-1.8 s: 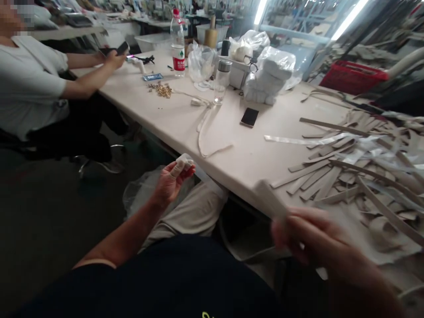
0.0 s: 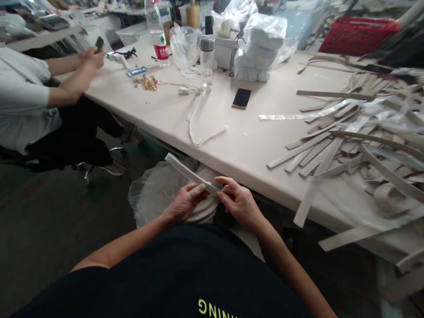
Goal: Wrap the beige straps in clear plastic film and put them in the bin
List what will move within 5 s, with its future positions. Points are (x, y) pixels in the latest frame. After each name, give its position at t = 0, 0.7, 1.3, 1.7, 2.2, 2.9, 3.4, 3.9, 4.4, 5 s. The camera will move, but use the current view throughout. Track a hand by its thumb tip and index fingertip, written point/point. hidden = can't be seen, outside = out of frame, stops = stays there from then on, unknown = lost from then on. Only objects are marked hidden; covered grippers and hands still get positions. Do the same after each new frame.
beige strap: (229, 200) (240, 207) (251, 218) (268, 230) (261, 234) (257, 244) (247, 224) (239, 221) (219, 193) (226, 236)
clear plastic sleeve: (185, 170) (193, 178) (207, 185) (209, 184) (208, 183) (208, 183) (208, 184) (210, 188) (216, 190) (226, 236)
left hand: (204, 185)/(204, 185) (206, 185)/(207, 186) (229, 200)/(229, 202) (222, 191)/(217, 192) (218, 187)/(214, 188) (216, 191)/(218, 193) (219, 195)/(220, 197) (233, 205)/(231, 209) (247, 215)/(242, 221) (190, 167)/(192, 164)
right hand: (219, 194)/(215, 181) (231, 202)/(225, 188) (238, 208)/(233, 194) (263, 224)/(257, 205) (289, 258)/(271, 254) (315, 299)/(315, 284) (310, 298)/(307, 283) (297, 281)/(289, 269) (251, 235)/(243, 234) (287, 240)/(281, 239)

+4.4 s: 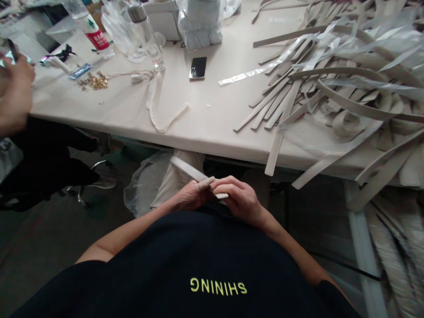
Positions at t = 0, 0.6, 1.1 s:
beige strap: (185, 168) (204, 204) (208, 206)
clear plastic sleeve: (182, 166) (204, 204) (208, 206)
left hand: (217, 179)/(218, 187) (159, 154)/(161, 150) (209, 186)/(214, 187)
right hand: (220, 195)/(213, 196) (256, 189)/(249, 189) (258, 140)/(247, 144)

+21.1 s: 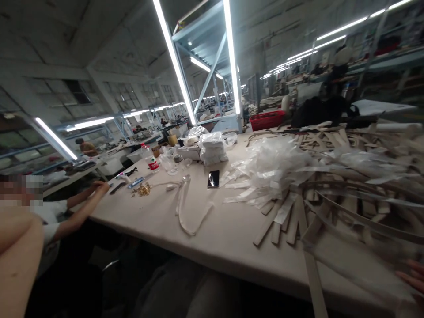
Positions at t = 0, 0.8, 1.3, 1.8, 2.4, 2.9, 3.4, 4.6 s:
clear plastic sleeve: (351, 269) (351, 269) (351, 269) (351, 269) (351, 269) (363, 274) (349, 282) outside

